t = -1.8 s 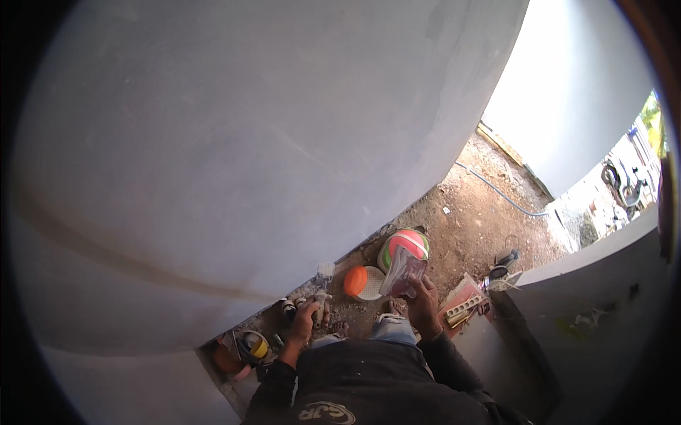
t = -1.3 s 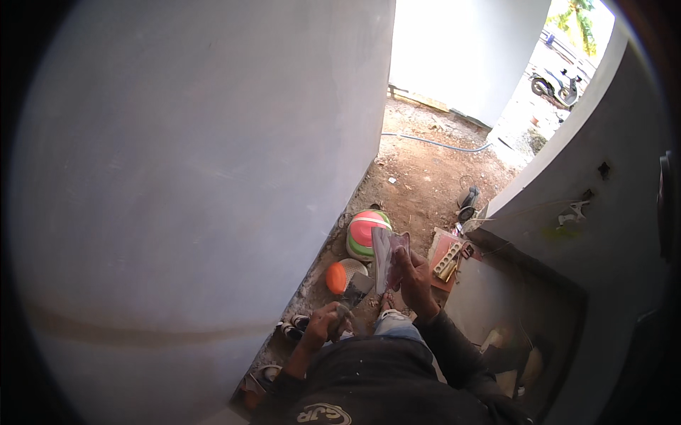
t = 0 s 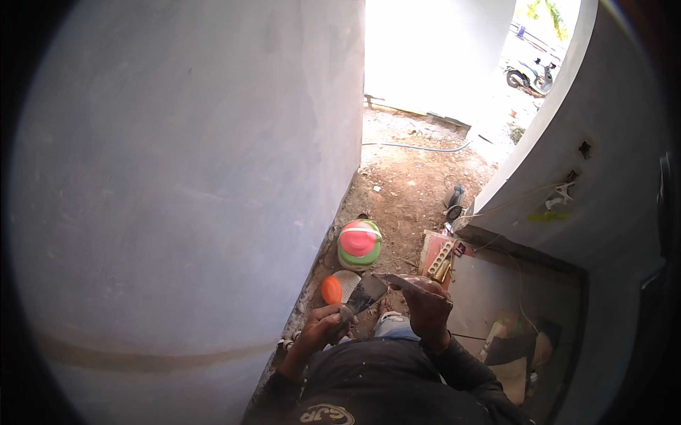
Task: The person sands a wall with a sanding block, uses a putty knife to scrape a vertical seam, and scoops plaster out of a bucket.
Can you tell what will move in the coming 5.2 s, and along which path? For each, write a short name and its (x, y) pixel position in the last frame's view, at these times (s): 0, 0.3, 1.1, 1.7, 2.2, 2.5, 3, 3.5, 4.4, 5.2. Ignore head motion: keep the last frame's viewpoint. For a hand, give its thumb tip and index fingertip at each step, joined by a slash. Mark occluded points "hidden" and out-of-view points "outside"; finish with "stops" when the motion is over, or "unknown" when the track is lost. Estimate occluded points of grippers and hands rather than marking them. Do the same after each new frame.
metal putty knife: (360, 299) (350, 298) (356, 302) (358, 311) (353, 309) (357, 327) (330, 315) (354, 288) (385, 295) (391, 285)
flat reddish plaster scraper: (404, 284) (385, 298) (392, 286) (413, 265) (410, 272) (389, 271) (355, 315) (378, 307) (410, 286) (400, 287)
left hand: (337, 315)/(353, 320) (332, 316)/(347, 321) (332, 319)/(344, 324) (343, 329)/(348, 323) (332, 326)/(344, 326) (334, 333)/(352, 347) (306, 321)/(334, 338) (346, 314)/(345, 302) (377, 307)/(378, 306) (384, 293)/(382, 294)
right hand: (401, 292)/(401, 287) (385, 309)/(386, 296) (397, 304)/(397, 294) (431, 261)/(420, 266) (432, 254)/(413, 268) (408, 256)/(384, 266) (363, 303)/(356, 301) (379, 324)/(377, 313) (417, 282)/(411, 285) (399, 294)/(403, 285)

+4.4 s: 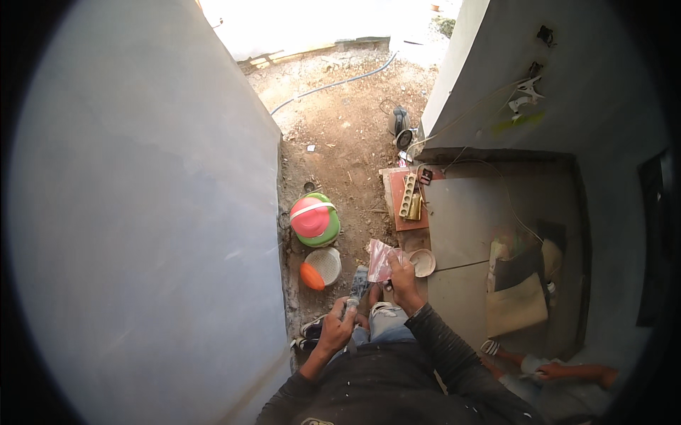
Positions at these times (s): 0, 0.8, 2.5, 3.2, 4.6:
metal putty knife: (356, 289) (364, 262) (321, 259) (311, 265) (382, 292)
flat reddish plaster scraper: (383, 261) (371, 268) (363, 268) (371, 297) (413, 335)
left hand: (352, 307)/(355, 302) (360, 276)/(358, 275) (343, 282)/(341, 288) (331, 281)/(330, 288) (389, 295)/(380, 300)
right hand: (389, 254)/(385, 259) (374, 276)/(373, 265) (375, 258)/(372, 260) (381, 292)/(378, 291) (415, 333)/(419, 333)

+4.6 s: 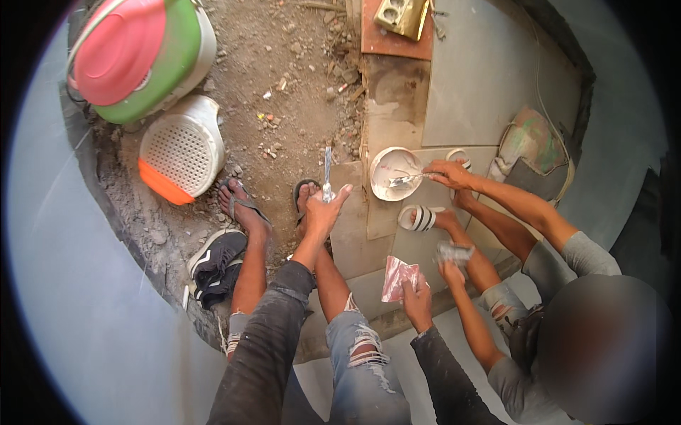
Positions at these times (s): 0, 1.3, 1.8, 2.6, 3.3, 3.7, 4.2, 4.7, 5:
metal putty knife: (328, 176) (325, 185) (351, 184) (309, 198) hidden hidden hidden hidden hidden
flat reddish plaster scraper: (400, 279) (379, 280) (383, 281) (466, 289) hidden hidden hidden hidden hidden
small round plaster bucket: (396, 174) (396, 174) (396, 174) (424, 285) hidden hidden hidden hidden hidden
left hand: (348, 189)/(322, 191) (337, 195)/(330, 205) (369, 194)/(357, 186) (346, 278)/(328, 229) unknown
right hand: (405, 279)/(407, 273) (384, 278)/(386, 272) (389, 279)/(388, 276) (484, 294)/(477, 280) unknown

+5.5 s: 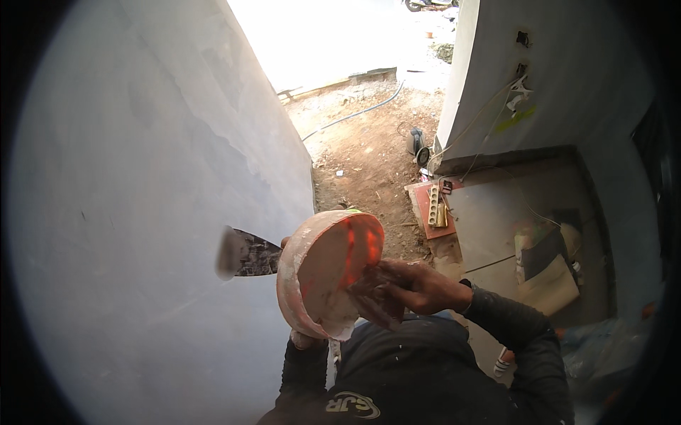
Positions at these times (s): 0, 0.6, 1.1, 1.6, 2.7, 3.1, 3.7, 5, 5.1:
metal putty knife: (251, 255) (249, 244) (290, 233) (286, 195) (412, 243) (445, 271) (385, 281) (368, 279) (367, 276)
flat reddish plaster scraper: (375, 296) (368, 313) (375, 331) (435, 280) (504, 304) (492, 329) (495, 322) (497, 301) (496, 299)
small round plaster bucket: (330, 274) (340, 270) (362, 260) (321, 246) (462, 260) (470, 284) (446, 287) stops
left hand: (282, 254)/(308, 231) (288, 240)/(315, 218) (304, 240)/(331, 222) (313, 235)/(339, 217) (417, 247)/(433, 253) (444, 274)/(453, 286) (393, 292)/(390, 300) (374, 287)/(369, 297) (374, 283)/(370, 293)
right hand: (387, 291)/(367, 264) (379, 306)/(358, 281) (379, 306)/(350, 290) (451, 269)/(434, 244) (514, 305)/(516, 292) (501, 330)/(501, 324) (505, 321)/(502, 316) (506, 301)/(508, 292) (506, 298)/(507, 289)

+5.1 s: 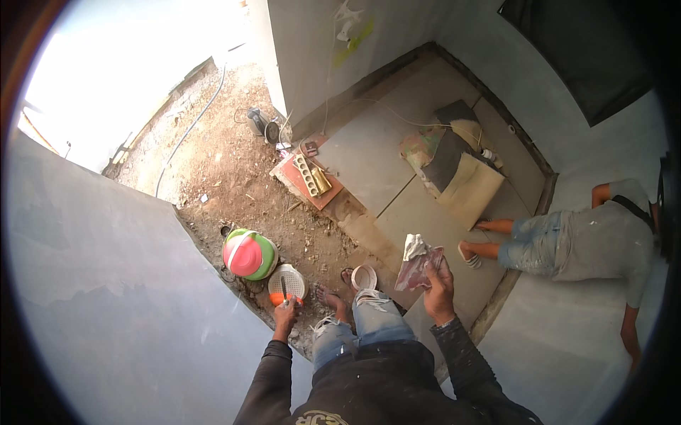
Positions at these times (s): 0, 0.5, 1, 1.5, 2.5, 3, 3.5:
metal putty knife: (284, 292) (275, 301) (280, 312) (270, 320) (286, 410) outside outside
flat reddish plaster scraper: (418, 267) (392, 258) (378, 252) (268, 284) (232, 355) outside (248, 395)
left hand: (294, 295)/(298, 304) (286, 305)/(289, 314) (292, 317)/(295, 323) (278, 345)/(284, 332) (319, 420)/(312, 409) outside/(344, 421) outside
right hand: (430, 262)/(425, 248) (404, 253)/(396, 241) (389, 247)/(380, 235) (290, 287)/(272, 287) (240, 343)/(235, 345) (288, 424)/outside (251, 390)/(253, 389)

